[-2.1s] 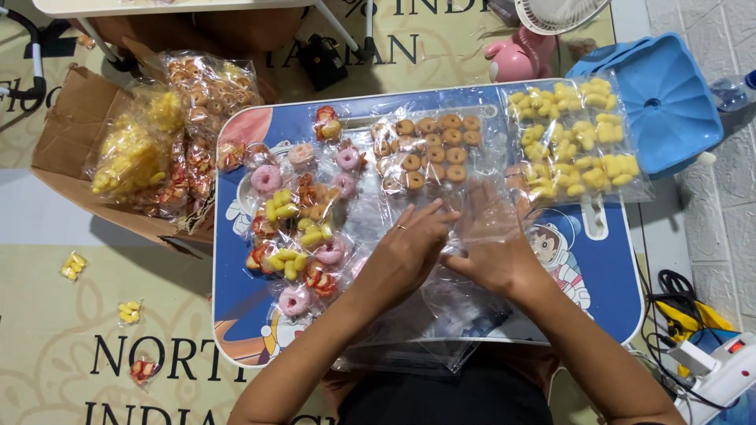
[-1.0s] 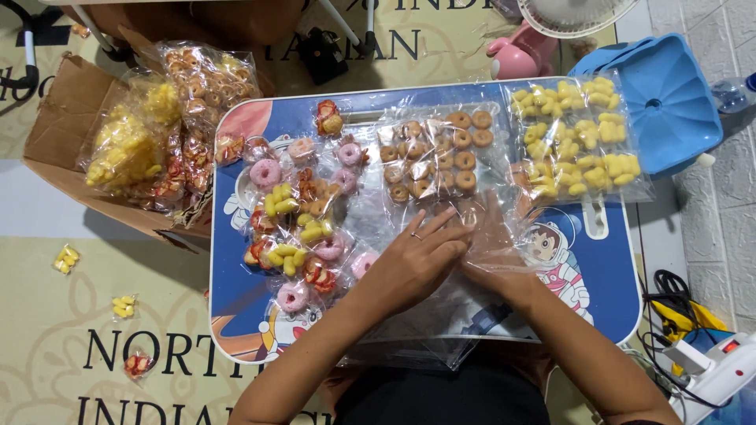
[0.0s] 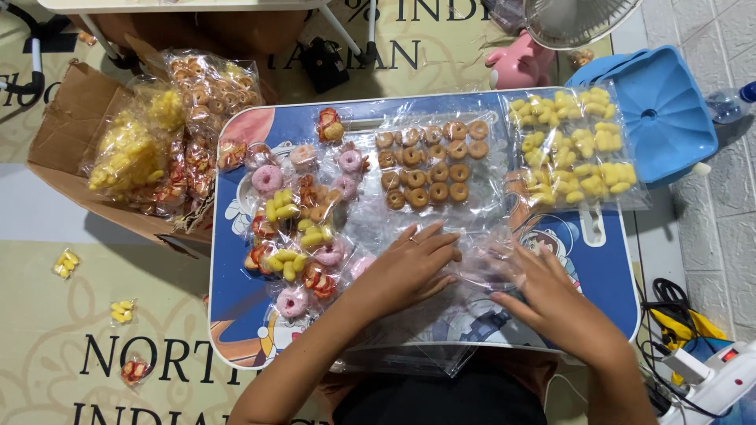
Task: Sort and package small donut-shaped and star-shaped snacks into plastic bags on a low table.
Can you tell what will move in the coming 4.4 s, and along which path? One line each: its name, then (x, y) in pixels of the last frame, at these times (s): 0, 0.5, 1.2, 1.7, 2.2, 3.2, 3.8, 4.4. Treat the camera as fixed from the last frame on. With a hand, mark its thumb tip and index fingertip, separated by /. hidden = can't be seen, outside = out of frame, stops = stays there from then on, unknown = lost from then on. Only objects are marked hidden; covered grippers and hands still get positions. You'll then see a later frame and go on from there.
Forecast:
small packet of four brown donuts: (320, 201) (320, 201) (320, 201) (320, 201) (320, 201) (318, 204) (369, 197) (453, 176)
left hand: (453, 280)/(454, 262) (450, 277)/(451, 257) (449, 275)/(450, 256) (449, 276)/(450, 257) (462, 298)/(455, 261) (323, 227)/(310, 225) (355, 215)/(339, 210) (445, 206)/(435, 185)
right hand: (494, 299)/(485, 253) (513, 267)/(527, 286) (512, 264)/(528, 280) (512, 263)/(526, 282) (511, 262)/(519, 281) (514, 266)/(530, 285) (540, 249)/(524, 250) (475, 192)/(481, 156)

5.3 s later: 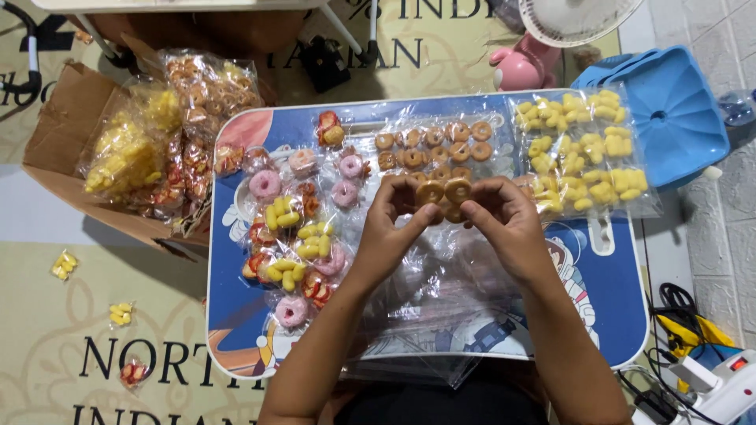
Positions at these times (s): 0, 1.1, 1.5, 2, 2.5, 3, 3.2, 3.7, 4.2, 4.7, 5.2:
small packet of four brown donuts: (444, 197) (438, 215) (442, 210) (437, 212) (441, 205) (446, 203) (447, 201) (444, 200) (448, 201) (445, 198) (448, 194)
left hand: (438, 208)/(424, 187) (443, 213)/(442, 204) (444, 213)/(439, 203) (446, 216)/(439, 204) (439, 209)/(431, 200) (437, 207)/(429, 199) (436, 205)/(430, 200) (436, 204)/(428, 198) (439, 209)/(430, 199) (438, 206)/(434, 196) (439, 211)/(426, 197)

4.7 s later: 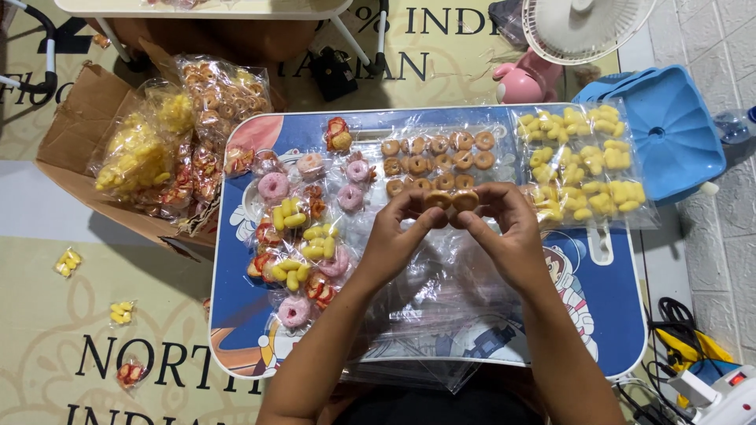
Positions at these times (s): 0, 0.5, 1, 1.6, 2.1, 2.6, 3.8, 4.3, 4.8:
clear plastic bag with rows of brown donuts: (448, 192) (448, 192) (445, 214) stops
small packet of four brown donuts: (450, 203) (453, 199) (568, 160) (499, 284) (474, 289) (471, 285) (478, 249) (474, 234) (477, 195)
left hand: (443, 210)/(439, 201) (444, 215)/(431, 202) (468, 309)/(475, 280) (463, 272)/(464, 266) (477, 266)/(474, 264) (480, 267)/(473, 267) (480, 268)/(477, 268) (480, 274)/(480, 264) (489, 277)/(480, 273)
right hand: (460, 217)/(473, 189) (465, 212)/(481, 186) (571, 180)/(614, 153) (529, 304)/(527, 291) (470, 342)/(478, 282) (455, 328)/(477, 275) (455, 317)/(455, 311) (452, 307)/(455, 288) (455, 240)/(454, 210)

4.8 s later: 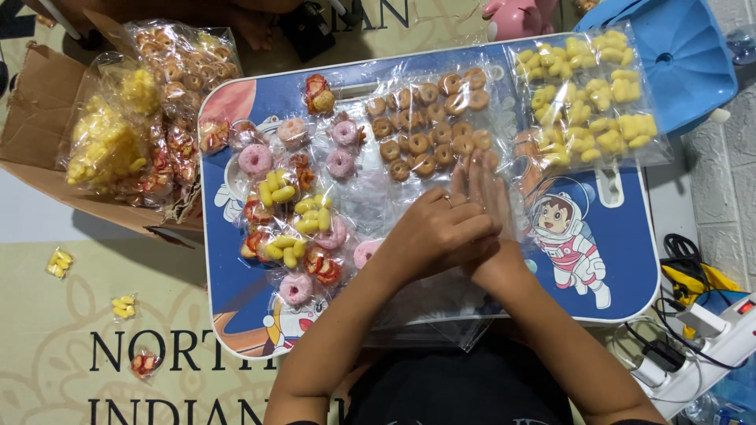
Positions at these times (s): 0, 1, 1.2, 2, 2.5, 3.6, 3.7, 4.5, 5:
small packet of four brown donuts: (475, 149) (471, 134) stops
right hand: (455, 200)/(451, 168) (458, 184)/(450, 148) (458, 181)/(453, 143) (452, 198)/(450, 167) (438, 182)/(441, 151) (446, 186)/(461, 160) (445, 185)/(460, 159) (450, 202)/(460, 173) (461, 180)/(455, 152)

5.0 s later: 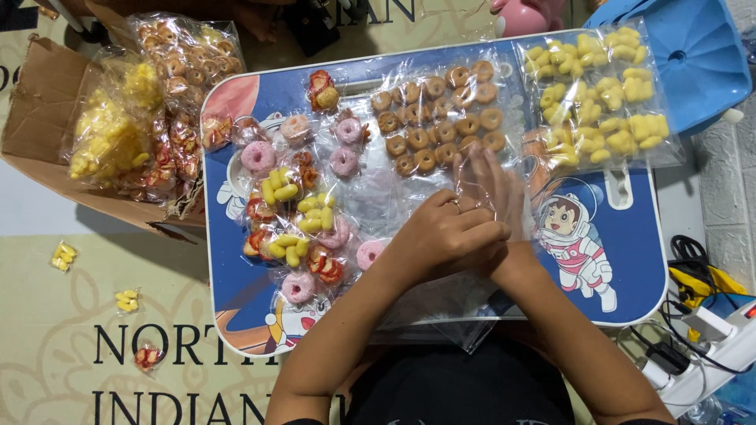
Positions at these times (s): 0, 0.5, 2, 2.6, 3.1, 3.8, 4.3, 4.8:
large bag of brown donut packets: (189, 59) (189, 59) (189, 59) (189, 59) (185, 59) (159, 86) (133, 76) (159, 137)
left hand: (501, 231)/(491, 235) (513, 249)/(499, 241) (380, 220)/(368, 162) (166, 144)/(140, 131) (174, 92)/(159, 109) (146, 110)/(145, 114) (136, 110)/(107, 111) (139, 159)/(128, 167)
right hand: (467, 179)/(461, 150) (466, 186)/(459, 149) (446, 268)/(459, 214) stops

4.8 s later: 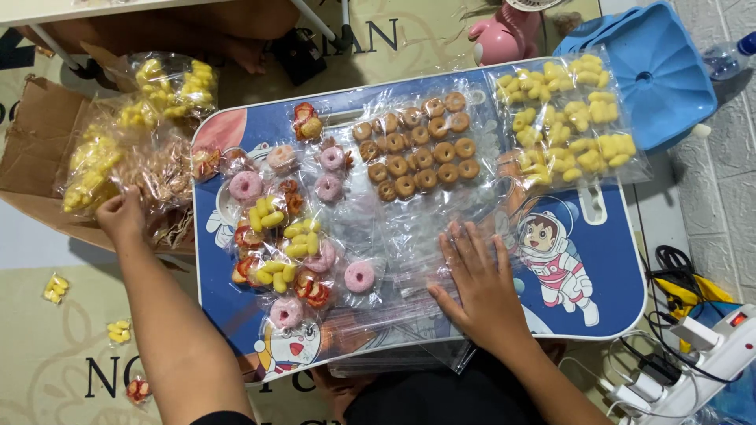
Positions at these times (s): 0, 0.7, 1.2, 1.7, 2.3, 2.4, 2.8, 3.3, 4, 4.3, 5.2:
large bag of brown donut packets: (154, 169) (147, 183) (149, 179) (151, 184) (154, 179) (154, 179) (152, 182) (152, 178) (150, 161) (142, 164) (156, 175)
left hand: (134, 190)/(123, 198) (120, 216)/(115, 213) (133, 203)/(145, 206) (190, 225)/(174, 221) (196, 217)/(187, 222) (198, 216)/(189, 221) (200, 218)/(183, 218) (191, 211)/(174, 222) (166, 189)/(156, 211) (141, 189)/(138, 212) (166, 190)/(162, 216)

